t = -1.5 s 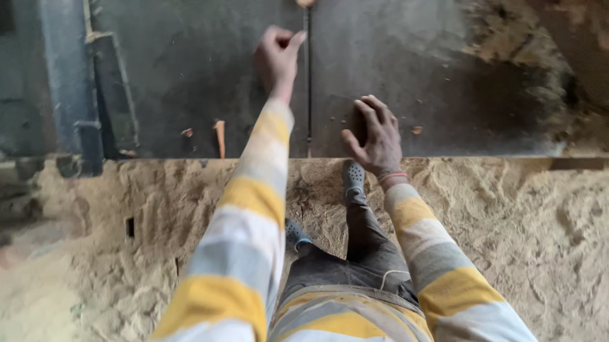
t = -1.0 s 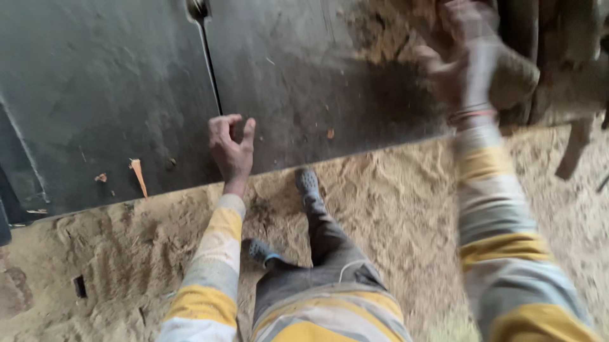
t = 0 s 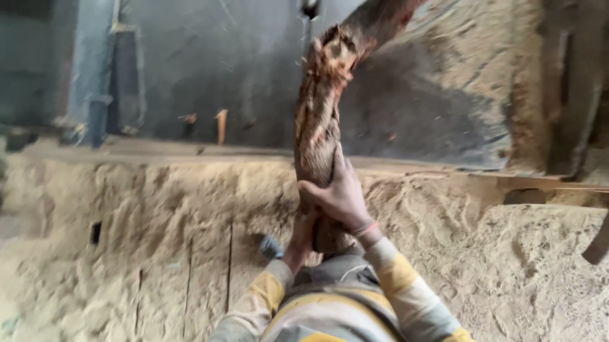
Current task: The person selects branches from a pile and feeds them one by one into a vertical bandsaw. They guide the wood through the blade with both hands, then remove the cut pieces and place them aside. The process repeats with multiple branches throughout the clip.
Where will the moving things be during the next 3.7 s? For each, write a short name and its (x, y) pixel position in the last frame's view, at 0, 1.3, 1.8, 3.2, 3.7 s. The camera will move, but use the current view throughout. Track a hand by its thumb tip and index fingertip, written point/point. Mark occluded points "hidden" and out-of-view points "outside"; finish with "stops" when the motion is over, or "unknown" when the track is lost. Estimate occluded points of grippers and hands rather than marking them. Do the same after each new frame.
thick bent log with rough bark: (322, 109) (309, 30) (291, 107) (333, 68) (338, 59)
left hand: (323, 201)/(322, 187) (306, 71)/(315, 77) (275, 159)/(321, 151) (332, 100)/(316, 89) (328, 89)/(316, 71)
right hand: (303, 182)/(342, 143) (299, 119)/(336, 66) (300, 196)/(338, 137) (379, 92)/(383, 75) (384, 78)/(386, 61)

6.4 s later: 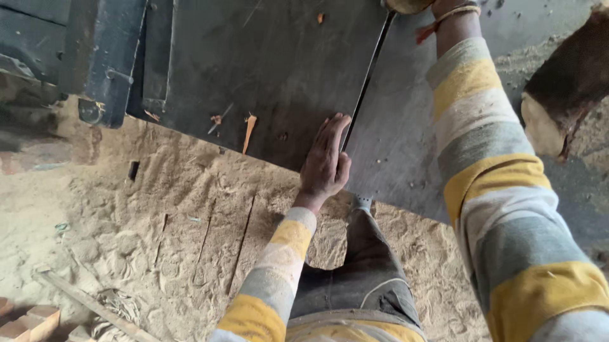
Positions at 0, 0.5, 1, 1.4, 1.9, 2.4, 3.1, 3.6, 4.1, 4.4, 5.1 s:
thick bent log with rough bark: hidden hidden hidden (457, 41) (428, 117) (407, 152) (368, 119) (380, 118) (398, 106) (370, 133) (380, 46)
left hand: (342, 149)/(345, 115) (336, 139)/(341, 103) (331, 139)/(337, 106) (336, 153)/(337, 124) (361, 228)/(351, 180) (360, 195)/(356, 184) (328, 227)/(323, 185) (332, 181)/(331, 161) (327, 204)/(322, 173) (328, 203)/(322, 180) (362, 85)/(348, 54)

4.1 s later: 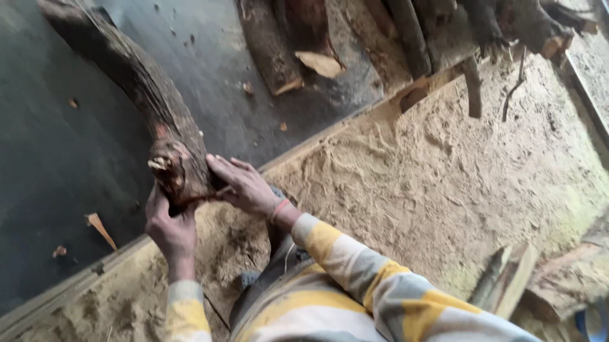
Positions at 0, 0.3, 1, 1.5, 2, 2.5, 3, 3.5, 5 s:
thick bent log with rough bark: (147, 95) (156, 126) (125, 86) (99, 85) hidden hidden hidden hidden hidden
short dark log offcut: (312, 36) (312, 36) (312, 36) (312, 36) (312, 36) (312, 36) (312, 36) (312, 36) (214, 48)
split log half with bark: (267, 46) (267, 46) (267, 46) (238, 41) (218, 99) (147, 104) (140, 86) (114, 63) (123, 37)
left hand: (198, 200)/(161, 182) (202, 201)/(175, 190) (154, 121)/(121, 113) (188, 166)/(154, 151) (268, 208)/(226, 187) (213, 185)/(182, 161) (186, 143)/(147, 118) (154, 121)/(101, 113) (270, 182)/(243, 159)
right hand: (214, 204)/(209, 162) (222, 201)/(211, 166) (176, 118)/(160, 80) (230, 81)/(233, 37) (248, 181)/(252, 138) (190, 169)/(185, 124) (200, 129)/(201, 112) (155, 87)/(166, 79) (228, 62)/(234, 24)

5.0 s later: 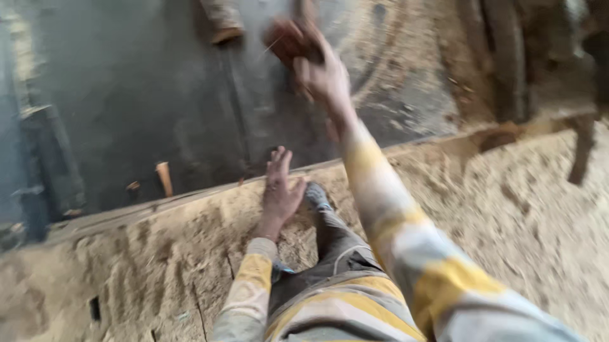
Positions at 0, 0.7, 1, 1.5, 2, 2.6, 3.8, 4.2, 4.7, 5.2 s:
long curved branch with forked tip: hidden (457, 12) outside (244, 189) (186, 284) (135, 291) (156, 277) (151, 295) (142, 276) (142, 257)
left hand: (306, 179)/(289, 151) (324, 172)/(303, 131) (314, 139)/(307, 127) (302, 257)/(284, 233) (275, 339)/(266, 323) (233, 300)/(232, 288) (299, 326)/(259, 283) (304, 330)/(258, 282) (301, 313)/(257, 269) (298, 300)/(259, 254)
right hand: (302, 62)/(317, 28) (443, 73)/(472, 52) (397, 34)/(403, 32) (282, 218)/(280, 221) (250, 295)/(254, 292) (213, 252)/(218, 254) (275, 300)/(275, 251) (269, 290)/(273, 250) (267, 276)/(270, 238) (266, 263)/(272, 224)

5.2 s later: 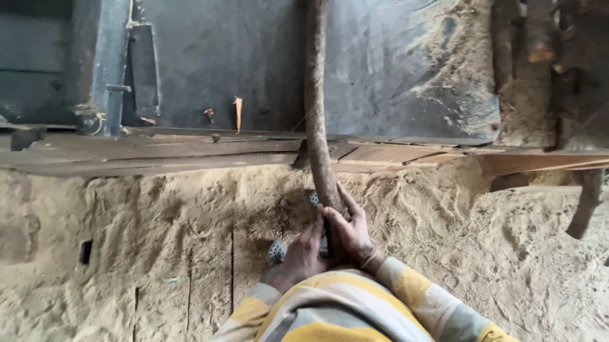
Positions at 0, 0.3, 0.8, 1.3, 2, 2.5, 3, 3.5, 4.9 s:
long curved branch with forked tip: (316, 109) (314, 102) (305, 73) (326, 39) (347, 29) (376, 19) outside outside hidden
thin reddish knotty branch: (503, 48) (503, 48) (503, 48) (503, 48) (503, 48) (503, 48) (488, 59) outside (327, 187)
left hand: (340, 260)/(316, 206) (340, 253)/(319, 199) (343, 226)/(318, 175) (348, 187)/(330, 139) (335, 135)/(318, 86) (334, 102)/(316, 71) (327, 119)/(321, 115) (328, 145)/(322, 135) (345, 287)/(335, 262)
right hand: (327, 212)/(338, 183) (330, 205)/(339, 177) (327, 175)/(333, 153) (337, 141)/(345, 120) (335, 94)/(341, 85) (408, 107)/(408, 102) (472, 104)/(485, 99) (438, 46)/(435, 50) outside/(349, 296)

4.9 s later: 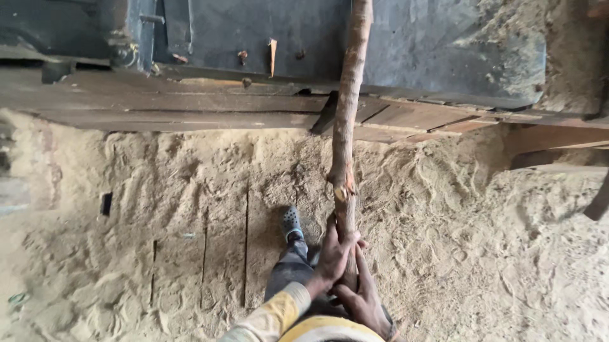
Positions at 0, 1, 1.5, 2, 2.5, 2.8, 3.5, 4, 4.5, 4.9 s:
thin reddish knotty branch: (346, 128) (344, 77) (357, 7) outside outside outside hidden hidden hidden hidden
straight grey-barked branch: hidden hidden hidden hidden hidden hidden hidden outside (563, 10) (417, 106)
left hand: (354, 236)/(345, 213) (364, 173)/(340, 143) (372, 119)/(358, 91) (355, 58)/(348, 46) (340, 99)/(343, 68) (335, 76)/(339, 46) (368, 115)/(370, 85) (379, 126)/(393, 100) (379, 89)/(382, 83) (372, 182)/(379, 187)
right hand: (341, 293)/(357, 245) (358, 186)/(360, 164) (368, 127)/(370, 110) (353, 74)/(358, 62) (349, 59)/(359, 35) (346, 36)/(355, 21) (420, 66)/(410, 65) outside (486, 75)/(488, 72) (352, 209)/(366, 185)

